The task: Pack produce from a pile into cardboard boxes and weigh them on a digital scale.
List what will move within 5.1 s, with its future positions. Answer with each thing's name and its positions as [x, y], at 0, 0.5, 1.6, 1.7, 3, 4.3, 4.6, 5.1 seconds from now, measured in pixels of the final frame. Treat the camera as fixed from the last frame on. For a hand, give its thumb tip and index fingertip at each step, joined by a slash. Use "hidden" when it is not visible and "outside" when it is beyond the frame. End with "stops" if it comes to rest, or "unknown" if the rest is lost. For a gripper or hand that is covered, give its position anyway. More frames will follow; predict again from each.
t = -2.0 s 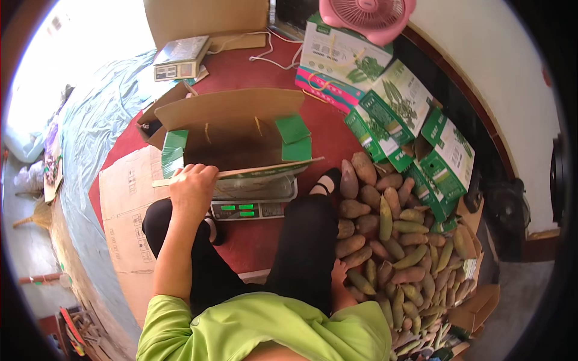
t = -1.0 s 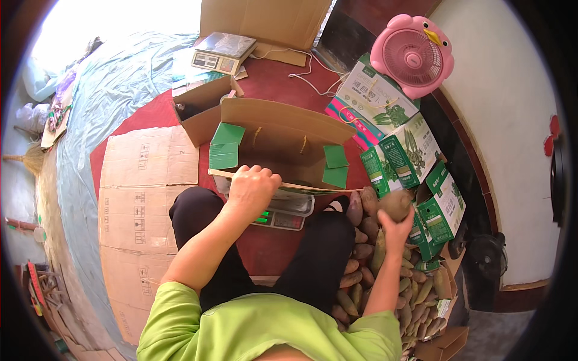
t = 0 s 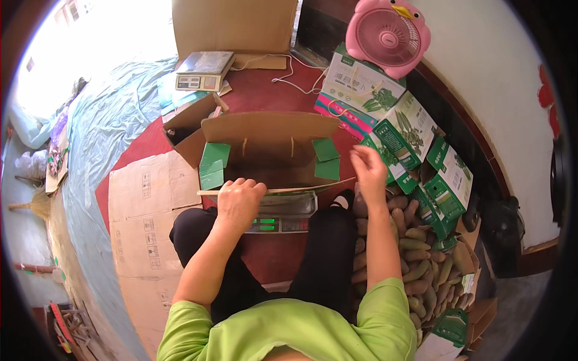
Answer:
green and white cardboard produce box: [269, 161] [274, 158] [275, 162] [267, 163] [276, 163] [280, 164] [273, 165] [267, 161]
left hand: [256, 194]/[257, 196] [264, 187]/[257, 187] [276, 191]/[268, 192] [270, 192]/[262, 193] [267, 195]/[261, 193] [226, 157]/[224, 152] [216, 151]/[213, 148] [207, 151]/[207, 150]
right hand: [353, 156]/[355, 149] [335, 278]/[345, 270] [360, 263]/[362, 259] [357, 258]/[365, 251] [362, 205]/[365, 202] [356, 295]/[359, 295] [371, 304]/[377, 301] [366, 308]/[376, 300]

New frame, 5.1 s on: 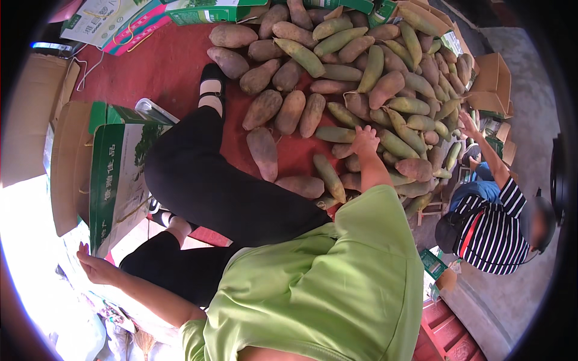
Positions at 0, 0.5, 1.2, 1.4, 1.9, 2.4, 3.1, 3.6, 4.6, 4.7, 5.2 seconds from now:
green and white cardboard produce box: [105, 176] [107, 179] [90, 193] [98, 184] [106, 172] [103, 173] [105, 165] [93, 190] [101, 169] stops
long green radish: [336, 134] [324, 145] [113, 114] [67, 189] hidden hidden hidden hidden hidden hidden hidden
reddish-brown radish: [414, 169] [414, 169] [414, 169] [414, 169] [414, 169] [414, 169] [415, 162] [363, 103] hidden hidden hidden
left hand: [77, 253]/[80, 242] [83, 250]/[86, 243] [93, 241]/[99, 244] [93, 242]/[97, 240] [86, 240]/[90, 236] [82, 240]/[89, 236] [87, 240]/[89, 236] [91, 240]/[98, 244] [85, 239]/[89, 234] stops
right hand: [355, 145]/[360, 128] [334, 158]/[342, 146] [170, 110]/[158, 66] [83, 174]/[66, 149] [290, 125]/[292, 117] [398, 160]/[400, 151] [408, 167]/[411, 154] [350, 109]/[363, 87] [264, 101]/[266, 92] [315, 115]/[317, 110] [390, 148]/[394, 134]

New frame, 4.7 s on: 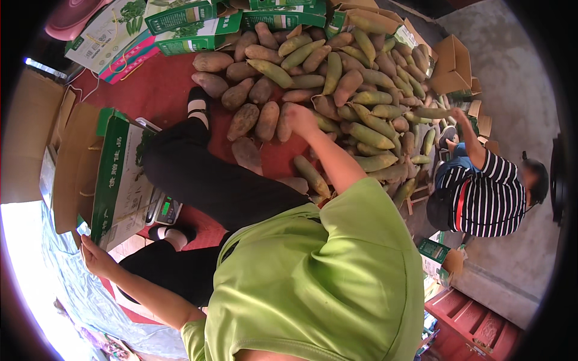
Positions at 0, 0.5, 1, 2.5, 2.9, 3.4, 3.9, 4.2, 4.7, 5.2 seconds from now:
green and white cardboard produce box: [104, 175] [102, 177] [102, 179] [108, 189] [103, 175] [103, 176] [103, 176] [101, 178] [93, 189] [95, 195]
green radish: [370, 137] [370, 137] [370, 138] [71, 155] hidden hidden hidden hidden hidden hidden
long green radish: [374, 162] [374, 162] [374, 162] [374, 162] [374, 162] [374, 162] [381, 163] [374, 157] [296, 105] [61, 133]
right hand: [288, 117]/[290, 113] [363, 140]/[364, 127] [362, 139]/[362, 133] [73, 177]/[56, 148] [251, 133]/[250, 125] [339, 168]/[339, 155] [360, 165]/[358, 161] [352, 162]/[354, 147] [296, 102]/[302, 85] [58, 112]/[53, 80]

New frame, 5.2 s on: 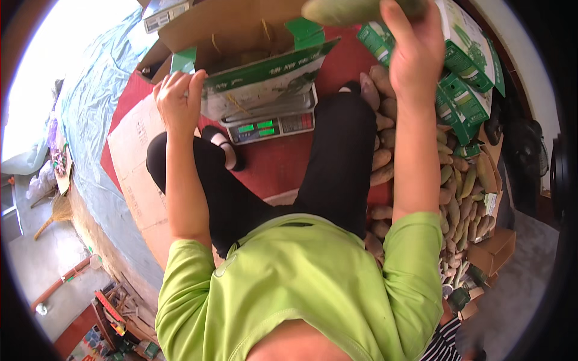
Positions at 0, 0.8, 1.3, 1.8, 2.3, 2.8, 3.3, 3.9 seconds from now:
green and white cardboard produce box: [248, 59] [244, 57] [244, 51] [237, 53] [236, 55] [235, 56] [244, 55] [245, 51]
small green radish: hidden hidden hidden hidden hidden hidden [415, 195] [456, 118]
left hand: [204, 74]/[202, 81] [185, 73]/[191, 72] [181, 70]/[186, 71] [178, 70]/[182, 72] [177, 71]/[182, 73] [166, 76]/[171, 77] [174, 72]/[180, 72] [192, 74]/[197, 76]
right hand: [387, 5]/outside [374, 84]/[377, 78] [367, 211]/[368, 213] [395, 192]/[395, 189] [398, 182]/[399, 181] [403, 181]/[402, 182] [412, 196]/[411, 194] [480, 128]/[478, 122]

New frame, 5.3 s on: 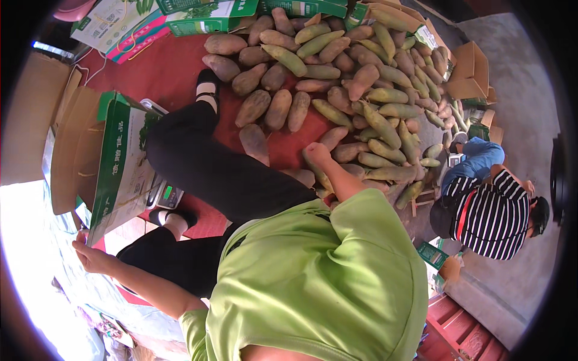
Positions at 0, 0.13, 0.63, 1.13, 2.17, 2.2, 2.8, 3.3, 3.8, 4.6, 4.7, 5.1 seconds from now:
green and white cardboard produce box: [104, 162] [105, 166] [113, 167] [110, 166] [104, 167] [103, 167] [87, 211] [121, 287] [213, 319] [163, 341] stops
metal scale tray: [164, 166] [164, 166] [164, 166] [164, 166] [164, 166] [164, 166] [164, 166] [164, 166] [164, 166] [143, 159] [148, 153] [144, 152]
left hand: [74, 245]/[79, 235] [75, 246]/[80, 238] [74, 257]/[79, 240] [79, 256]/[82, 244] [83, 222]/[96, 213] [83, 223]/[96, 214] [96, 255]/[102, 239] [150, 324]/[150, 309] [218, 345]/[222, 336] [119, 322]/[116, 316] [100, 290]/[97, 283] [137, 193]/[130, 179]
right hand: [305, 148]/[306, 149] [299, 153]/[299, 154] [302, 153]/[300, 152] [276, 87]/[275, 87] [139, 87]/[135, 89] [139, 87]/[135, 89] [89, 121]/[81, 124] [102, 228]/[100, 228] [181, 277]/[182, 278] [122, 134]/[119, 133] [145, 114]/[143, 112] [146, 116]/[144, 107]

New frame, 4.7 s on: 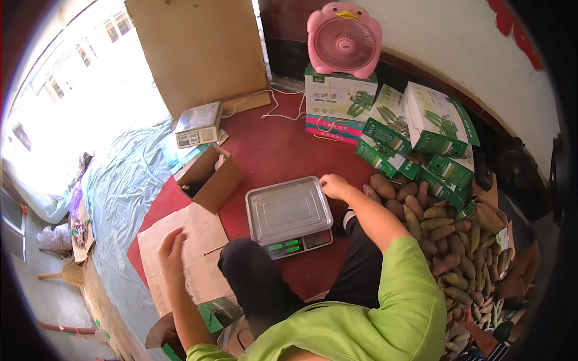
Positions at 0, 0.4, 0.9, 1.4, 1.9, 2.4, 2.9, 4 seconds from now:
green and white cardboard produce box: [438, 120] [438, 120] [438, 120] [438, 120] [437, 125] [442, 134] [447, 136] [275, 186]
metal scale tray: [288, 210] [291, 206] [294, 208] [292, 208] [293, 207] [296, 206] [294, 206] [302, 223]
left hand: [181, 238]/[183, 232] [291, 229]/[292, 217] [279, 234]/[279, 222] [282, 236]/[282, 225] [286, 237]/[285, 227] [287, 235]/[286, 224] [286, 233]/[285, 221] [282, 239]/[282, 220]
right hand: [323, 190]/[320, 187] [327, 193]/[327, 186] [399, 157]/[397, 155] [452, 167]/[456, 167] [451, 154]/[458, 155] [458, 160]/[456, 165] [477, 138]/[491, 141] [336, 168]/[331, 157]

